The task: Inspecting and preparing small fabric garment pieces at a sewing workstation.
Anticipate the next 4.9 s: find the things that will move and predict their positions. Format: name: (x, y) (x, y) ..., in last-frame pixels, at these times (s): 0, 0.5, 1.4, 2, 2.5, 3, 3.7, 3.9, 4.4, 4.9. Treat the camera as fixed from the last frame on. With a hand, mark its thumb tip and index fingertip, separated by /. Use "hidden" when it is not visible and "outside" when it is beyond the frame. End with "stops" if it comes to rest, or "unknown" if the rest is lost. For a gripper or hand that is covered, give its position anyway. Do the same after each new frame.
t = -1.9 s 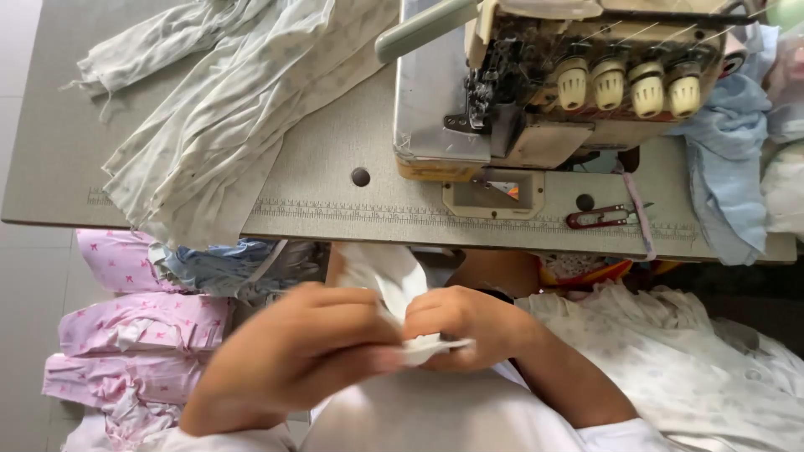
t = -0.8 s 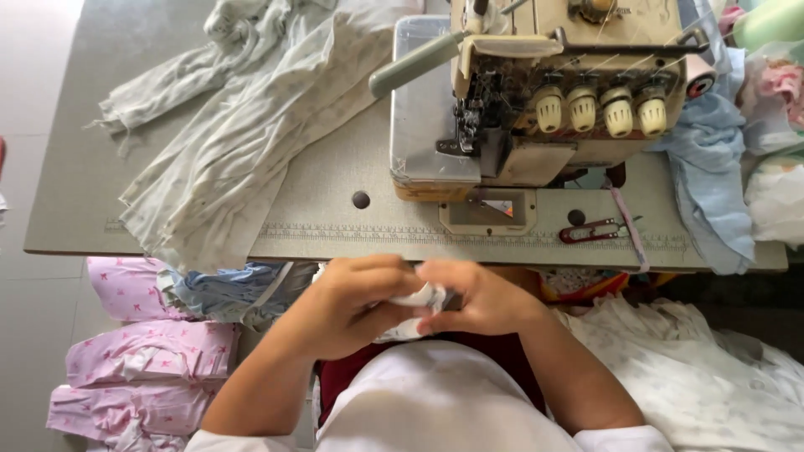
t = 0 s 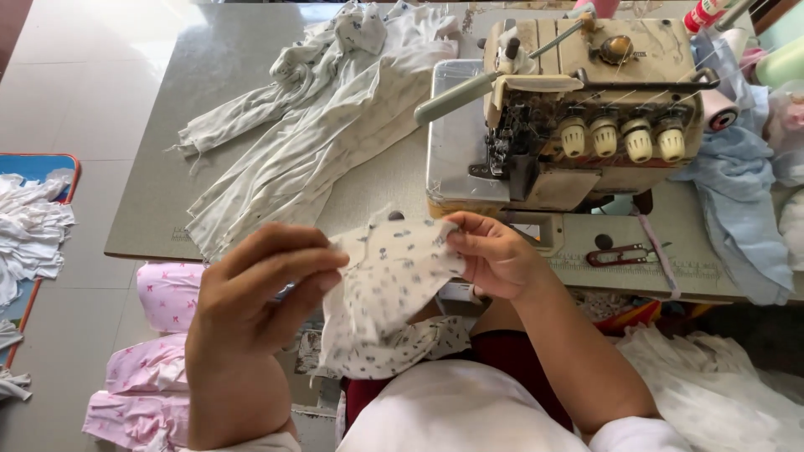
white blue-print baby pants: (387, 282) (395, 322) (309, 304) (113, 270) (214, 267) (445, 270) (458, 263) (451, 235) (453, 211) (455, 209)
left hand: (330, 272)/(342, 260) (406, 262)/(413, 258) (255, 253)/(251, 251) unknown
right hand: (455, 239)/(448, 224) (414, 296)/(425, 203) (339, 310)/(335, 303) (277, 360)/(279, 316) (379, 353)/(382, 349) (466, 348)/(455, 331) (484, 340)/(471, 344) (490, 309)/(508, 326) (483, 272)/(480, 265) (481, 296)/(476, 294)

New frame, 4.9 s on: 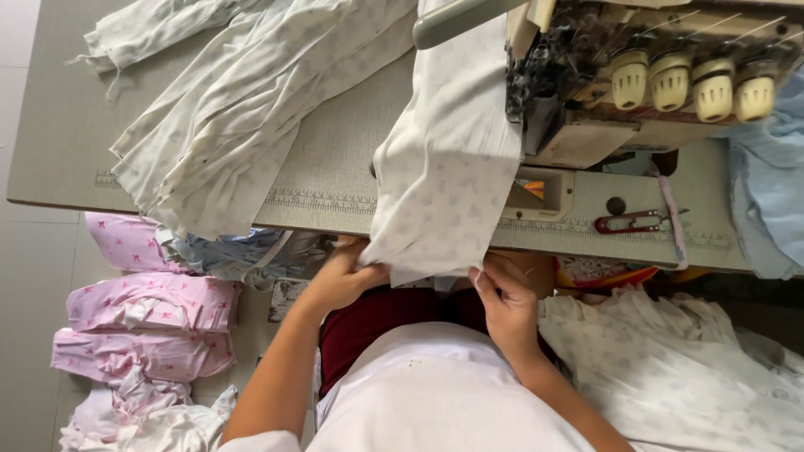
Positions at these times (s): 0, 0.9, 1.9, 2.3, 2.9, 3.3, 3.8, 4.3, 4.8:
white blue-print baby pants: (450, 163) (441, 147) (453, 176) (455, 227) (448, 277) (446, 317) (473, 311) (472, 312) (469, 301)
left hand: (390, 272)/(387, 261) (375, 269)/(362, 224) (459, 364)/(451, 350) (455, 365)/(463, 362) (426, 396)/(434, 389) (360, 381)/(359, 376) (474, 451)/outside outside/(480, 449) (438, 297)/(428, 253)
right hand: (473, 269)/(468, 266) (486, 275)/(494, 273) (475, 310)/(474, 312) (491, 376)/(480, 332) (482, 391)/(470, 378) (486, 366)/(493, 360) (489, 432)/(489, 428) outside/(489, 424) outside

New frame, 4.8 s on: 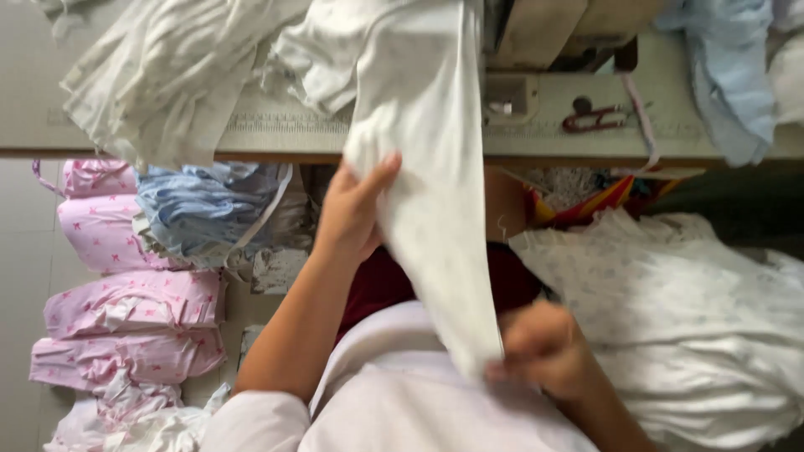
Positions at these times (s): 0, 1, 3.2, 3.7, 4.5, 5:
white blue-print baby pants: (425, 151) outside (611, 96) stops
white blue-print fabric panel: hidden hidden outside (375, 154) (450, 136) (342, 80)
left hand: (395, 160)/(387, 136) outside outside (357, 172)/(365, 173) (436, 115)/(431, 96) (117, 30)/(134, 31)
right hand: (486, 374)/(536, 366) (479, 184)/(471, 164) unknown

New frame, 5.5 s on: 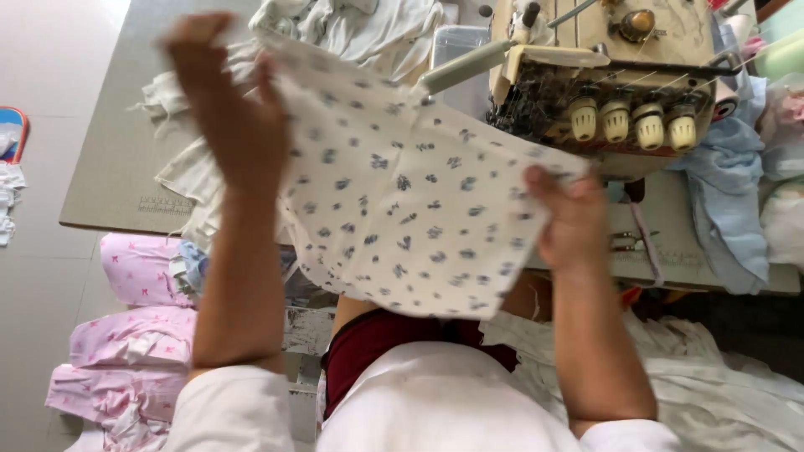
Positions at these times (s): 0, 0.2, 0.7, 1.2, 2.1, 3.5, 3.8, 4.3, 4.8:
white blue-print fabric panel: (408, 201) (389, 227) (379, 214) (376, 212) (412, 212) stops
white blue-print fabric panel: (227, 71) (227, 71) (227, 71) (227, 71) outside outside (400, 285) (427, 273) (436, 257)
left hand: (270, 77)/(243, 45) (474, 191)/(489, 166) (486, 157)/(485, 136) (484, 145)/(481, 117) outside outside (150, 193)/(146, 199) (504, 219)/(508, 208) (499, 145)/(482, 144)
right hand: (538, 178)/(554, 177) (512, 179)/(524, 178) (461, 292)/(456, 281) (466, 295)/(458, 292) (484, 287)/(466, 277) outside/(569, 441) (608, 249)/(581, 261) (497, 246)/(497, 224) (479, 253)/(481, 235)

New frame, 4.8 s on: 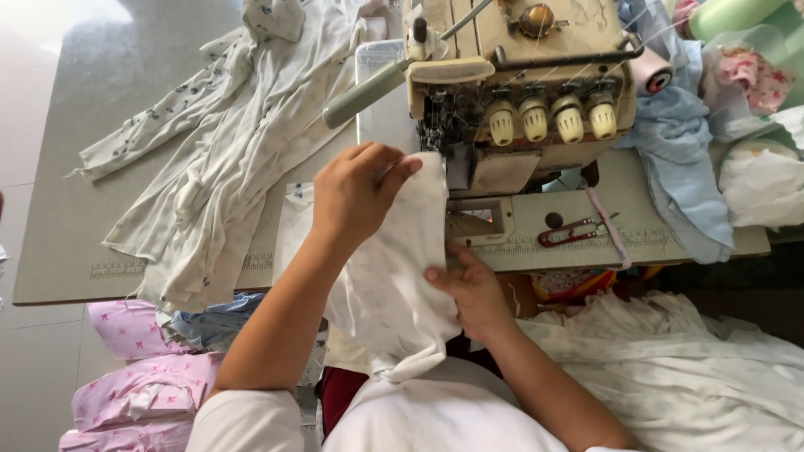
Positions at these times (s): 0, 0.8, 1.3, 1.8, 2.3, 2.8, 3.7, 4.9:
white blue-print fabric panel: (297, 220) (300, 213) (287, 218) (281, 232) (264, 206) (287, 237) (335, 300) (366, 267)
white blue-print fabric panel: (389, 276) (394, 258) (392, 239) (386, 214) (350, 166) (340, 231) (363, 276) (385, 261)
left hand: (418, 160)/(403, 161) (409, 144)/(400, 155) (386, 130)/(368, 126) (402, 294)/(412, 276) (382, 205)/(398, 184) (388, 256)/(380, 221) (256, 217)/(290, 189) (399, 169)/(392, 166)
right hand: (430, 267)/(434, 246) (438, 280)/(440, 286) (438, 280)/(443, 271) (453, 309)/(449, 305) (441, 211)/(434, 223) (433, 205)/(409, 222) (465, 373)/(442, 353) (424, 305)/(424, 313)

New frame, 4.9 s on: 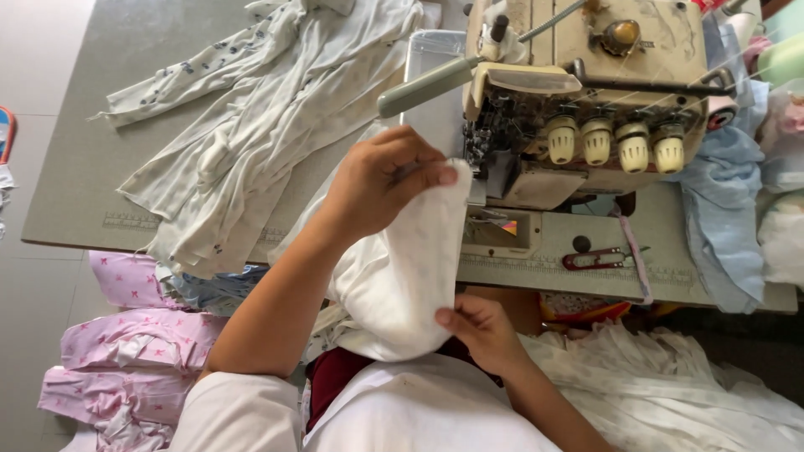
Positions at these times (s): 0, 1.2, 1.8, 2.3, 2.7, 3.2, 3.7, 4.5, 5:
white blue-print fabric panel: (396, 270) (372, 211) (357, 200) (389, 262) (384, 253) (447, 339) (435, 327) (419, 366) (344, 386)
white blue-print fabric panel: (408, 264) (410, 194) (390, 175) (361, 152) (391, 258) (447, 339) (435, 327) (418, 373) (344, 386)
left hand: (449, 176)/(440, 171) (448, 287)/(440, 255) (421, 255)/(445, 234) (408, 135)/(421, 117) (452, 335)/(455, 297) (427, 295)/(435, 288) (344, 307)/(351, 275) (410, 313)/(410, 310) outside
right hand: (439, 314)/(437, 322) (462, 300)/(457, 297) (470, 274)/(468, 274) (478, 205)/(468, 223) (493, 205)/(492, 213) (489, 370)/(488, 342) (542, 339)/(557, 315) (448, 322)/(429, 299) (471, 262)/(460, 253)

